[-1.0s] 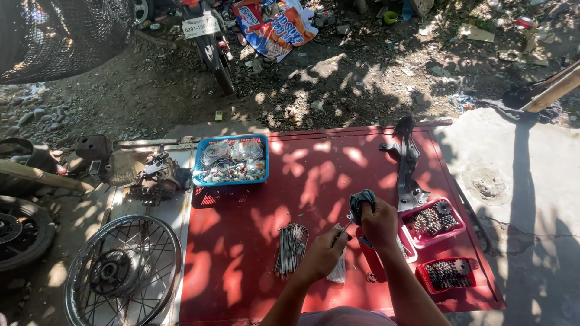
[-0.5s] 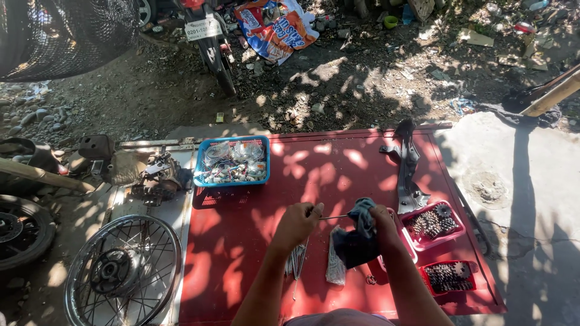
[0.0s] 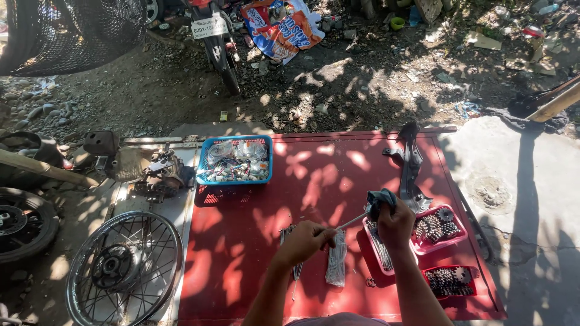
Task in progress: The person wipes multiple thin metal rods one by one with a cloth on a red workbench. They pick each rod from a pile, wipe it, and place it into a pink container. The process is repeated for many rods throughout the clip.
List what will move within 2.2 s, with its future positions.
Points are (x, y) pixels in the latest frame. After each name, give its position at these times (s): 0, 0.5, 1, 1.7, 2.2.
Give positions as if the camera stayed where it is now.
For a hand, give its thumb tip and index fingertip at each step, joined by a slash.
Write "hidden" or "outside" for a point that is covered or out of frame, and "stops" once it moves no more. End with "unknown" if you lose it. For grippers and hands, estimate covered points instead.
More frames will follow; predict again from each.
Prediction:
blue-gray cloth: (380, 202) (365, 222) (370, 204) (389, 203) (362, 201)
thin metal rod: (352, 222) (339, 210) (340, 212) (328, 188) (332, 215)
left hand: (335, 230)/(326, 251) (318, 222)/(320, 225) (317, 228)/(318, 224) (301, 208)/(305, 212) (319, 226)/(320, 228)
right hand: (378, 201)/(379, 213) (379, 192)/(370, 204) (367, 197)/(364, 210) (411, 183)/(403, 185) (374, 194)/(378, 184)

